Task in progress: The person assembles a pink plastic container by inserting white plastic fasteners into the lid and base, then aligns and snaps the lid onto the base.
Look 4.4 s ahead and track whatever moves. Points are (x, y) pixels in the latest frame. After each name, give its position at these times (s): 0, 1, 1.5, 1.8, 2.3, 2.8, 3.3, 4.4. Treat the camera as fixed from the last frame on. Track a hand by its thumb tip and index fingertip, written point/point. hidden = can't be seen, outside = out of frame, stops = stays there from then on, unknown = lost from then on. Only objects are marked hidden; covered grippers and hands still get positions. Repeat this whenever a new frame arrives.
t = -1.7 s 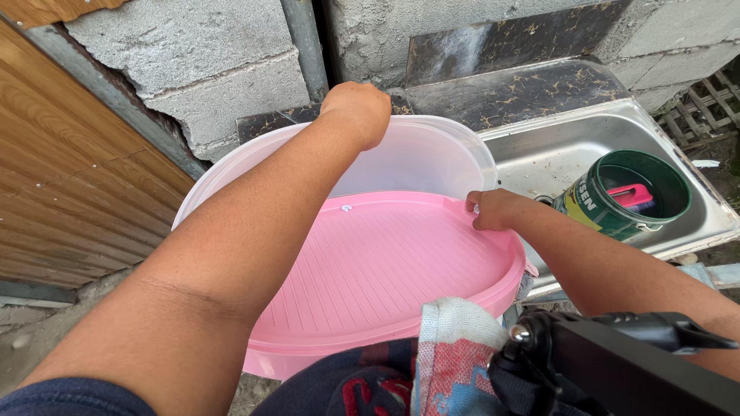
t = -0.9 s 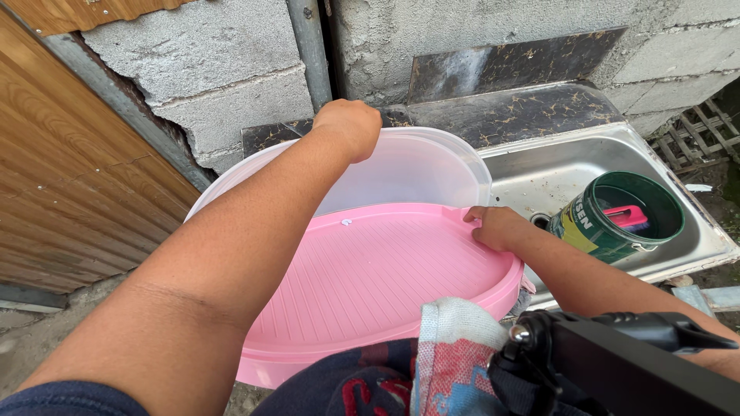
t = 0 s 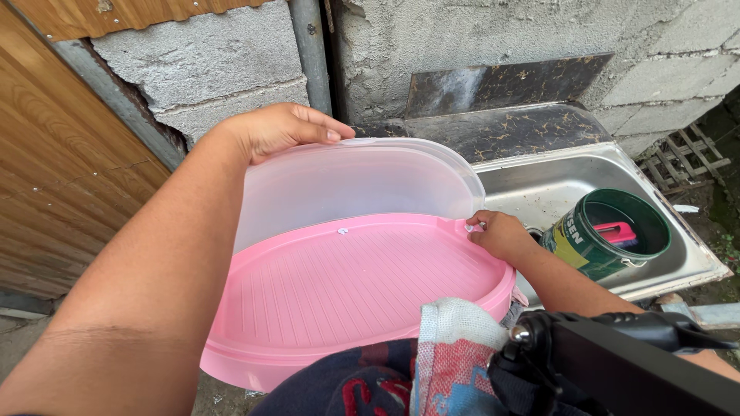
left hand: (337, 142)/(349, 137) (336, 163)/(361, 146) (337, 165)/(362, 148) (335, 165)/(361, 148) (334, 164)/(360, 148) (335, 165)/(360, 149) (325, 165)/(349, 149) (330, 164)/(355, 147)

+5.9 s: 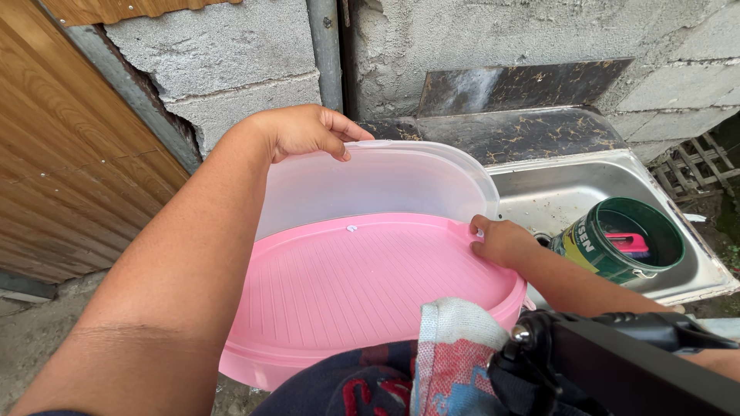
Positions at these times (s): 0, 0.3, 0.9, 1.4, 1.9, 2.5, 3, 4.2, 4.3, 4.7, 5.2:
right hand: (476, 247)/(477, 233) (473, 243)/(481, 231) (478, 241)/(484, 235) (478, 239)/(482, 225) (475, 243)/(476, 233) (485, 231)/(489, 225) (482, 240)/(486, 220) (487, 239)/(485, 223) (488, 238)/(486, 224) (487, 244)/(483, 217) (483, 246)/(479, 229)

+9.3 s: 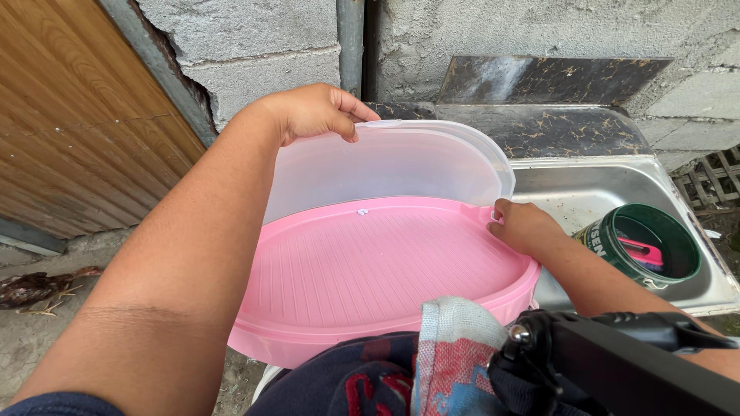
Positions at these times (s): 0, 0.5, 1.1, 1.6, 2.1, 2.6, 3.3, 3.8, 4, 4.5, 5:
right hand: (492, 226)/(499, 216) (494, 225)/(495, 212) (492, 232)/(491, 212) (493, 233)/(494, 213) (493, 234)/(496, 210) (490, 233)/(491, 212) (487, 234)/(504, 215) (493, 233)/(496, 212) (494, 233)/(492, 213) (486, 236)/(484, 216) (496, 245)/(497, 214)

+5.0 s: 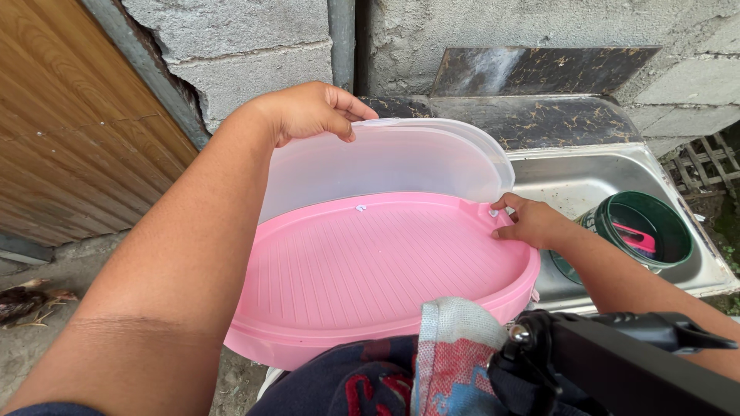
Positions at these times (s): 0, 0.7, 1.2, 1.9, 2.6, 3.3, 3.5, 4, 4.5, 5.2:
left hand: (352, 142)/(376, 123) (355, 142)/(380, 122) (351, 142)/(375, 121) (350, 141)/(374, 118) (331, 141)/(355, 120) (352, 140)/(376, 119) stops
right hand: (493, 238)/(493, 207) (492, 240)/(496, 217) (496, 238)/(492, 205) (495, 230)/(489, 213) (493, 227)/(489, 193) (500, 233)/(506, 205) (501, 233)/(500, 205) (500, 232)/(493, 212) (495, 233)/(497, 205) (498, 211)/(503, 212)

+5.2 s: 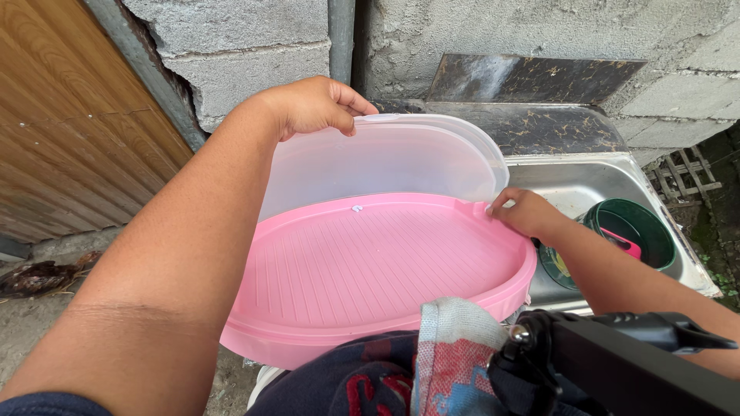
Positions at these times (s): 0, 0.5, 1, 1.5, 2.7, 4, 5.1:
pink oval plastic base: (376, 267) (380, 263) (372, 260) (368, 260) (341, 295) (338, 289) (334, 283)
translucent domed plastic lid: (365, 162) (358, 159) (357, 156) (332, 154) (311, 180) (314, 174) (319, 172)
small white plastic fastener: (489, 209) (490, 200) (489, 199) (485, 210) (477, 220) (485, 219) (481, 225)
left hand: (350, 137)/(373, 118) (339, 137)/(361, 117) (341, 125)/(360, 110) (444, 195)/(458, 190) (479, 228)/(480, 219) (482, 225)/(478, 224) (468, 235)/(479, 232)
right hand: (491, 214)/(496, 216) (485, 191)/(481, 203) (489, 192)/(482, 206) (487, 201)/(475, 212) (486, 216)/(487, 224) (488, 229)/(484, 209) (478, 230)/(487, 221)

